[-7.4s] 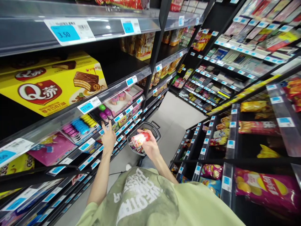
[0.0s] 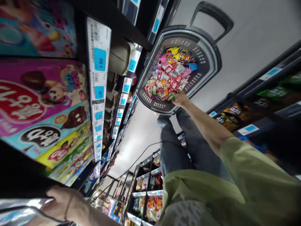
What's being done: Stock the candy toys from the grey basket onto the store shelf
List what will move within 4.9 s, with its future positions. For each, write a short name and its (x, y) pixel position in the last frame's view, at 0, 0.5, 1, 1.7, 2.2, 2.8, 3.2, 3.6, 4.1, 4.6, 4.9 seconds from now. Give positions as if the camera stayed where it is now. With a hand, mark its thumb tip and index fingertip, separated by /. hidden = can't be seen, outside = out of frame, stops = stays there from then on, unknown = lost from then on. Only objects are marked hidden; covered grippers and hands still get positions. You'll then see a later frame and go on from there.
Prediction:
orange-capped candy toy bottle: hidden (164, 90) (166, 104) (128, 205) outside outside outside outside outside outside outside
right hand: (172, 99)/(170, 93) (162, 98)/(164, 95) (163, 107)/(164, 104) (122, 216)/(129, 193) outside outside outside outside outside outside outside

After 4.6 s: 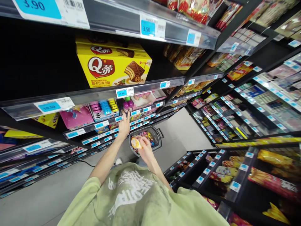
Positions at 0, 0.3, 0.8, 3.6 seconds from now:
orange-capped candy toy bottle: (136, 144) (133, 146) (136, 135) hidden
right hand: (141, 140)/(140, 141) (135, 144)/(135, 143) (134, 140)/(136, 131) unknown

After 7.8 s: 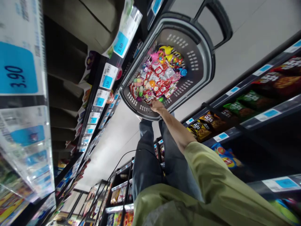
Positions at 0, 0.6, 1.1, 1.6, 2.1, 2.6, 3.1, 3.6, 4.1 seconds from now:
green-capped candy toy bottle: hidden (137, 93) (154, 102) (141, 150) outside hidden hidden hidden hidden
right hand: (150, 106)/(150, 102) (136, 97)/(137, 92) (152, 102)/(153, 101) (138, 157)/(138, 147) outside unknown

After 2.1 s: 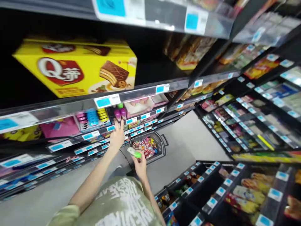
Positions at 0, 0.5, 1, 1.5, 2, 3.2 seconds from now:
green-capped candy toy bottle: (135, 153) (142, 143) (135, 135) (128, 136) (128, 138) (132, 139)
right hand: (134, 156)/(136, 152) (144, 141)/(145, 141) (138, 135)/(135, 134) (126, 143)/(132, 135) (122, 145)/(132, 139) (138, 132)/(128, 142)

